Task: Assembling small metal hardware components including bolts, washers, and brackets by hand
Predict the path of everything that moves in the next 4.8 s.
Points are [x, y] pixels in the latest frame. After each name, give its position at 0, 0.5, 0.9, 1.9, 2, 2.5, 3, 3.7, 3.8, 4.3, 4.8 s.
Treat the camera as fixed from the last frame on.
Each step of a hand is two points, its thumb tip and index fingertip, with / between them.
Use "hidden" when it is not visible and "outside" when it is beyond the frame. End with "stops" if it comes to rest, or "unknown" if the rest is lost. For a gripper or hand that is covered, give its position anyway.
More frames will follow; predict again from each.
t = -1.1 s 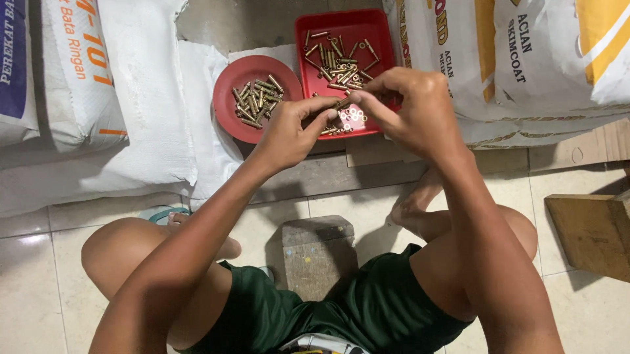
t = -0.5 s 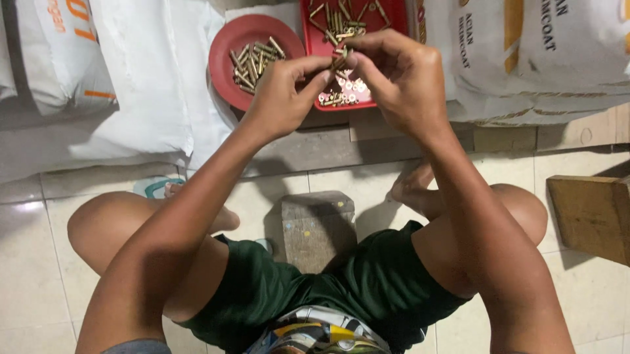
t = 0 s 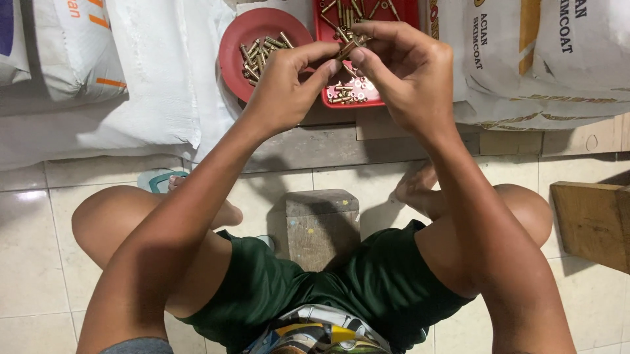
brass anchor bolt with washer: [348, 49] [346, 15] outside outside [336, 1] [332, 24] [352, 11] [333, 14] [336, 15] [336, 41] [337, 37]
small brass hex nut: hidden hidden hidden hidden hidden hidden outside [347, 2] [350, 4] [346, 29] [350, 26]
left hand: [335, 67]/[348, 47] [331, 41]/[345, 14] [324, 29]/outside [317, 28]/outside [316, 31]/outside [324, 44]/[338, 28] [336, 27]/[347, 13] [317, 28]/[328, 17] [319, 33]/[330, 23] [323, 58]/[335, 46] [320, 54]/[332, 44]
right hand: [353, 56]/[358, 23] [291, 142]/[288, 122] [275, 136]/[274, 119] [275, 138]/[278, 126] [280, 141]/[283, 129] [334, 147]/[334, 134] [368, 0]/outside [354, 9]/outside [357, 16]/outside [351, 33]/[351, 24] [354, 21]/[350, 9]

